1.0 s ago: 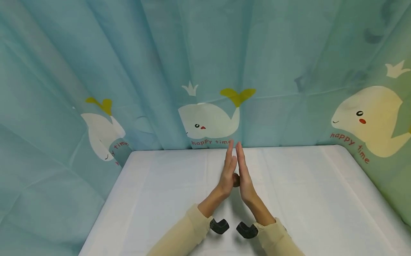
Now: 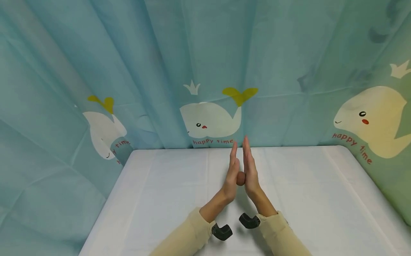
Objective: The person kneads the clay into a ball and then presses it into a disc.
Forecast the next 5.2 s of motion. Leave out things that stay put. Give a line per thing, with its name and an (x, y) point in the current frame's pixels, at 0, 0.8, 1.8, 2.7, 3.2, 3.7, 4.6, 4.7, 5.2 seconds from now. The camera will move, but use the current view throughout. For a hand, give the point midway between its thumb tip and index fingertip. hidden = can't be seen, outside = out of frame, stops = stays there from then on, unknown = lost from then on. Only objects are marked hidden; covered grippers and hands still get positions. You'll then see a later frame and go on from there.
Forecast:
left hand: (236, 149) (231, 148) (232, 143) (230, 141) (234, 149) (232, 145) (233, 146) (234, 148) (232, 143)
right hand: (248, 146) (242, 148) (240, 153) (241, 153) (245, 143) (241, 149) (243, 144) (245, 141) (241, 150)

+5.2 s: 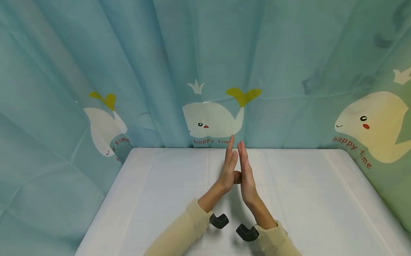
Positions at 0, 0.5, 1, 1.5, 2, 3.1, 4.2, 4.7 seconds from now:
left hand: (235, 144) (238, 148) (238, 152) (234, 146) (240, 154) (231, 147) (233, 147) (235, 150)

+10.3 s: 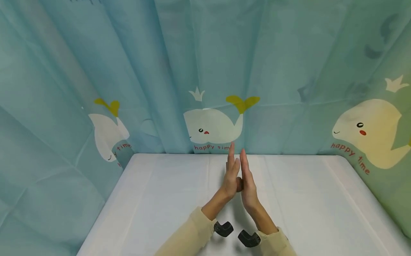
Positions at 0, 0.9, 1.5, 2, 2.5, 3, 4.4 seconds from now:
left hand: (236, 150) (237, 155) (231, 149) (230, 147) (239, 159) (230, 153) (227, 146)
right hand: (245, 157) (244, 150) (240, 154) (240, 158) (246, 152) (236, 153) (239, 157)

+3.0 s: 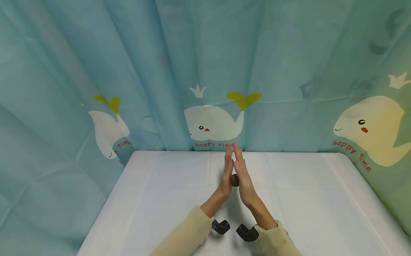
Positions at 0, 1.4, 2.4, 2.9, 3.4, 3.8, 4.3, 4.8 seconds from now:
right hand: (237, 151) (239, 155) (249, 147) (244, 152) (247, 148) (241, 154) (241, 151) (244, 148)

